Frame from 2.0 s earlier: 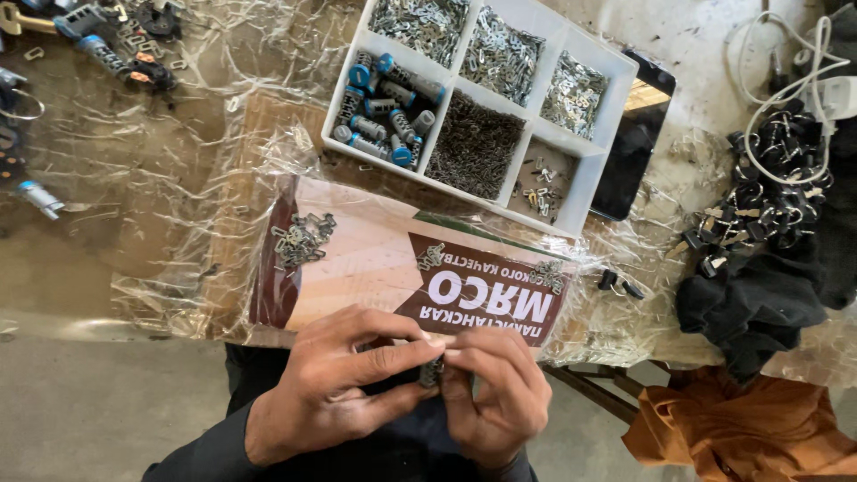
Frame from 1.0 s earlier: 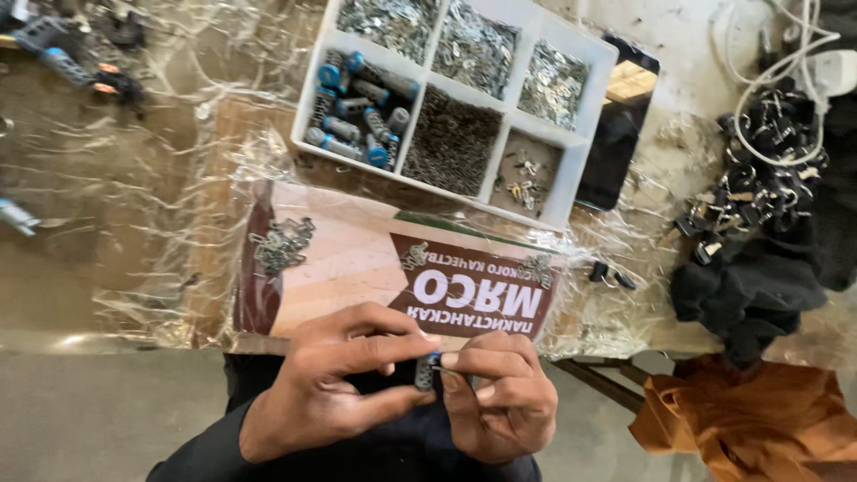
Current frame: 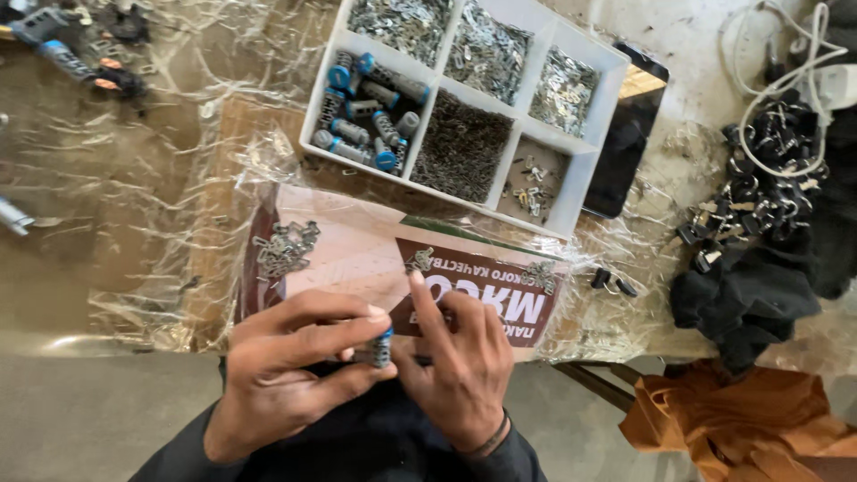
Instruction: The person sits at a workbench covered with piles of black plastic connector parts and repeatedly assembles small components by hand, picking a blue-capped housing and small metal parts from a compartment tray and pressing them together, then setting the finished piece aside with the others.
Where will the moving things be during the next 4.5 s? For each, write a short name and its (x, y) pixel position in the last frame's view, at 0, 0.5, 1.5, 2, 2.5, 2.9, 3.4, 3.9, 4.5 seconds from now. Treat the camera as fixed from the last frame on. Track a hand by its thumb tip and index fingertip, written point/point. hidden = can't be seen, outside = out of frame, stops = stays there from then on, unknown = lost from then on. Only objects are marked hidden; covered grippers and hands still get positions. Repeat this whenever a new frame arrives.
grey lock cylinder with blue cap: (380, 348) (414, 381) (417, 368) (416, 374) (426, 376) (430, 375) (421, 379) (421, 375) (287, 347)
left hand: (381, 371)/(380, 326) (406, 398)/(410, 351) (412, 379)/(416, 340) (419, 392)/(421, 346) (421, 396)/(430, 351) (422, 397)/(433, 351) (414, 396)/(418, 355) (414, 394)/(421, 354) (305, 366)/(268, 320)
right hand: (402, 339)/(422, 286) (430, 399)/(436, 389) (425, 366)/(438, 361) (477, 327)/(514, 301) (458, 381)/(458, 366) (467, 379)/(481, 372) (435, 382)/(444, 376) (427, 364)/(436, 338) (369, 345)/(376, 299)

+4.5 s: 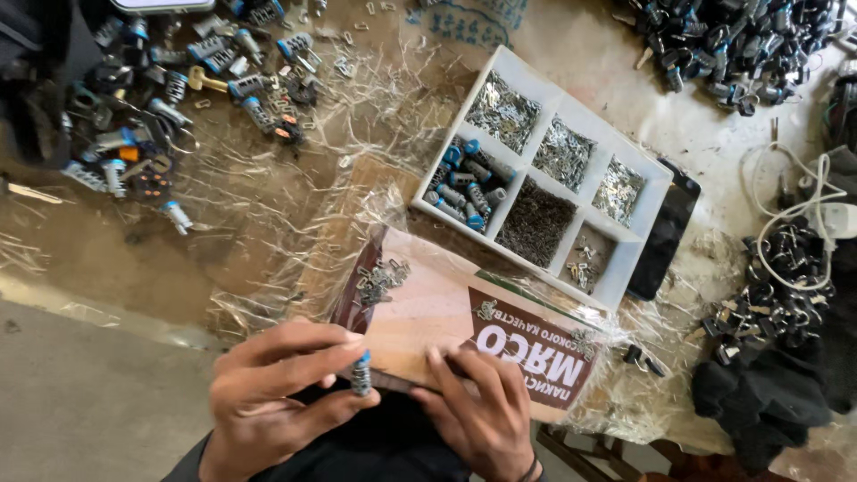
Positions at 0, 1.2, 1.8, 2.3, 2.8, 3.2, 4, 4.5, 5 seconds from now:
grey lock cylinder with blue cap: (362, 374) (453, 428) (467, 420) (481, 432) (478, 436) (472, 424) (487, 430) (486, 439) (491, 446)
left hand: (370, 394)/(355, 346) (446, 448)/(459, 399) (458, 436)/(472, 392) (466, 447)/(490, 405) (466, 455)/(486, 413) (464, 446)/(481, 398) (476, 448)/(500, 407) (471, 463)/(494, 413) (472, 463)/(504, 426)
right hand: (413, 387)/(431, 345) (441, 468)/(451, 456) (466, 435)/(483, 430) (475, 447)/(493, 441) (481, 437)/(496, 421) (499, 384)/(568, 358) (493, 438)/(505, 436) (486, 452)/(498, 441) (488, 454)/(497, 420)

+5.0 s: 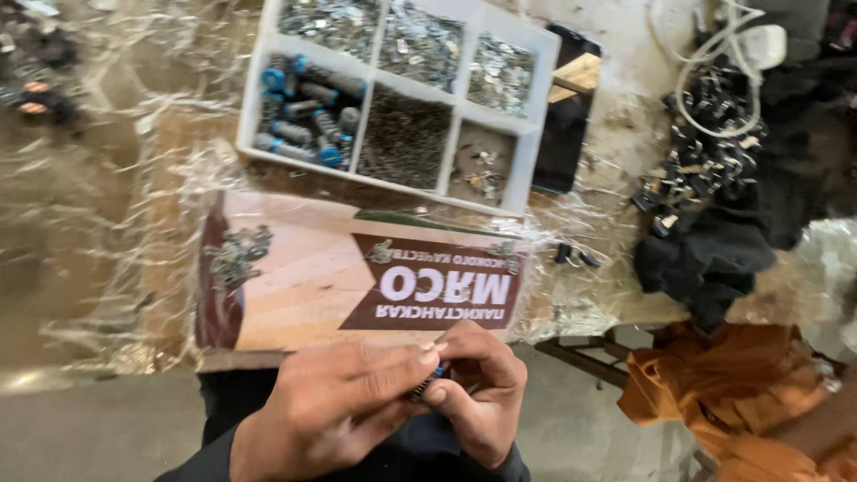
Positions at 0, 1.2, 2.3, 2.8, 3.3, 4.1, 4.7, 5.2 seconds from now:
grey lock cylinder with blue cap: (428, 383) (405, 344) (443, 321) hidden hidden hidden hidden hidden
left hand: (409, 406)/(425, 363) (396, 354)/(407, 328) (350, 318)/(337, 297) (305, 303)/(289, 280) (319, 294)/(307, 275) (391, 273)/(389, 232) (247, 261)/(180, 206) (311, 191)/(291, 120)
right hand: (431, 390)/(439, 354) (447, 350)/(465, 336) (468, 299)/(468, 290) (488, 263)/(518, 226) (451, 307)/(463, 296) (433, 295)/(444, 286) (411, 289)/(420, 284) (394, 287)/(403, 283)

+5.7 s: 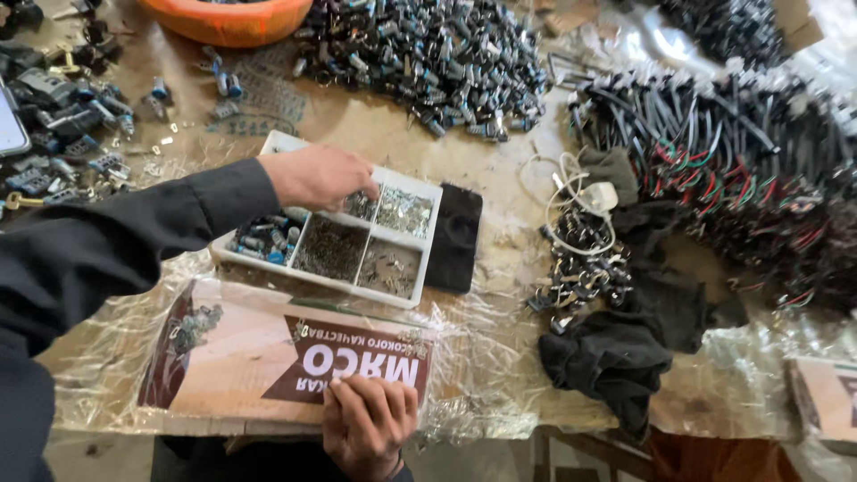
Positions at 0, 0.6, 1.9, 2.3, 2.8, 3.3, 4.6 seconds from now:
grey lock cylinder with blue cap: hidden hidden hidden hidden hidden (375, 301) (325, 269)
pinch of small metal wafers: hidden (362, 180) hidden (307, 341) (297, 332) stops
left hand: (351, 203)/(381, 198) (369, 185)/(384, 183) (298, 374)/(314, 335) (303, 374)/(327, 338) (304, 252)/(314, 237) (345, 307)/(344, 271) (333, 287)/(330, 241)
right hand: (333, 387)/(338, 382) (343, 389)/(349, 387) (351, 403)/(357, 400) (352, 394)/(360, 386) (324, 345)/(334, 340) (379, 318)/(377, 304) (368, 275)/(368, 267)

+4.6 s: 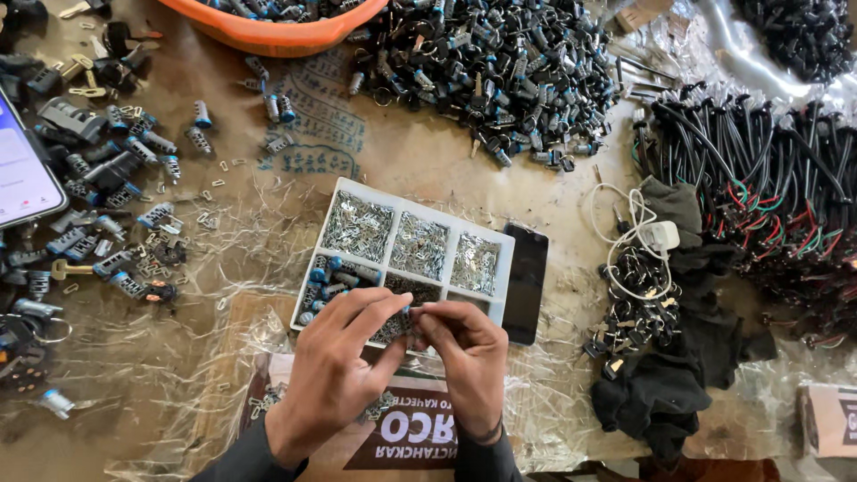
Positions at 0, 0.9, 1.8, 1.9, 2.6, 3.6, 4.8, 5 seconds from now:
grey lock cylinder with blue cap: (395, 325) (403, 331) (397, 342) (394, 344) (404, 340) (398, 350) (394, 336) (397, 338)
left hand: (401, 341)/(402, 297) (409, 349)/(408, 310) (407, 347)/(411, 315) (406, 346)/(414, 315) (409, 355)/(409, 316) (412, 358)/(421, 322) (401, 355)/(399, 312) (403, 352)/(407, 315)
right hand: (428, 317)/(427, 307) (427, 325)/(428, 337) (424, 333)/(425, 330) (424, 334)/(426, 330) (430, 332)/(425, 338) (432, 337)/(433, 331) (420, 339)/(417, 337) (417, 343)/(421, 339)

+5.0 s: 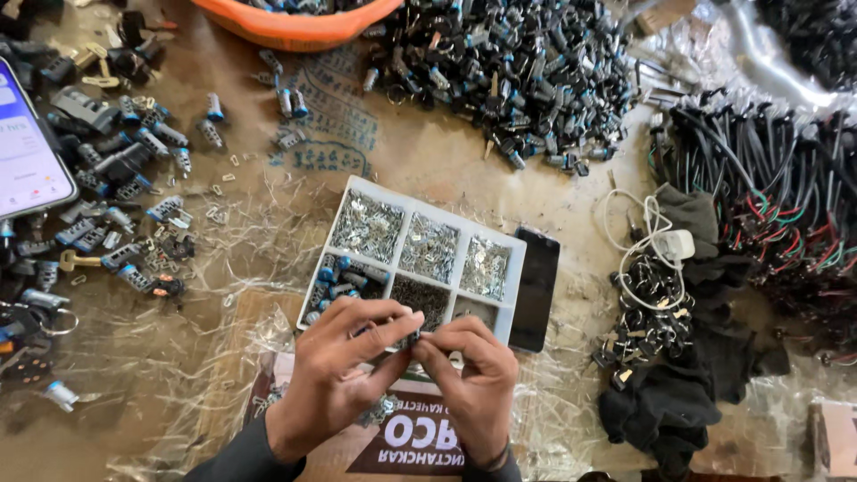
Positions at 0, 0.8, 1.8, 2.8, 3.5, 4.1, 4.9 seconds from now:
left hand: (410, 354)/(415, 317) (403, 341)/(404, 302) (409, 347)/(408, 309) (406, 347)/(412, 304) stops
right hand: (424, 345)/(428, 341) (424, 312)/(432, 302) (432, 326)/(434, 333) (428, 305)/(431, 296) (424, 329)/(426, 319) (424, 331)/(425, 325) (419, 330)/(420, 325)

